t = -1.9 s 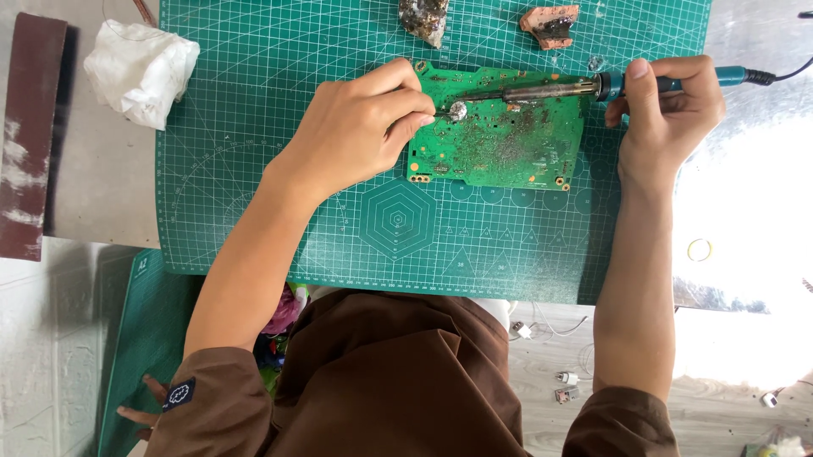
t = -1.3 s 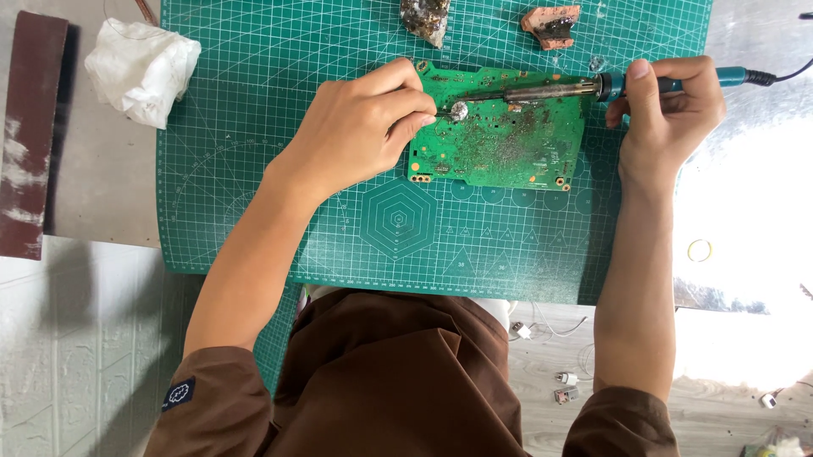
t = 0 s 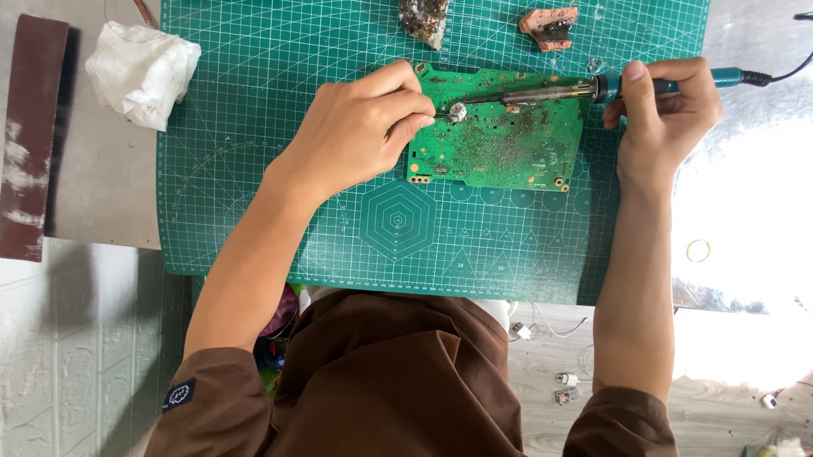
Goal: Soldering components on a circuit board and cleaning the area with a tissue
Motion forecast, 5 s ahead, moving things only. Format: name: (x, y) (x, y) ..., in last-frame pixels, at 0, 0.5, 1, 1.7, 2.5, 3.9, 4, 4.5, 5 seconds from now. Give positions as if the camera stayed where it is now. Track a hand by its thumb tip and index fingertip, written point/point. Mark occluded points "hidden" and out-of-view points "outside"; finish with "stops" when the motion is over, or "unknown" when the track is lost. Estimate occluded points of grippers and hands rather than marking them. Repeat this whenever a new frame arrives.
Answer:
thin black tweezers: (431, 116) (431, 115) (424, 113) (413, 110) (403, 103) (425, 113) (426, 113) (427, 124) (428, 125)
small round silver component: (456, 113) (457, 113) (458, 113) (437, 108) (434, 122) (460, 116) stops
left hand: (427, 113)/(427, 120) (426, 114)/(426, 122) (420, 111)/(420, 118) (411, 110)/(413, 114) (408, 104)/(405, 105) (431, 119)/(427, 113) (427, 115)/(428, 113) (427, 125)/(430, 134) (430, 125)/(431, 135)

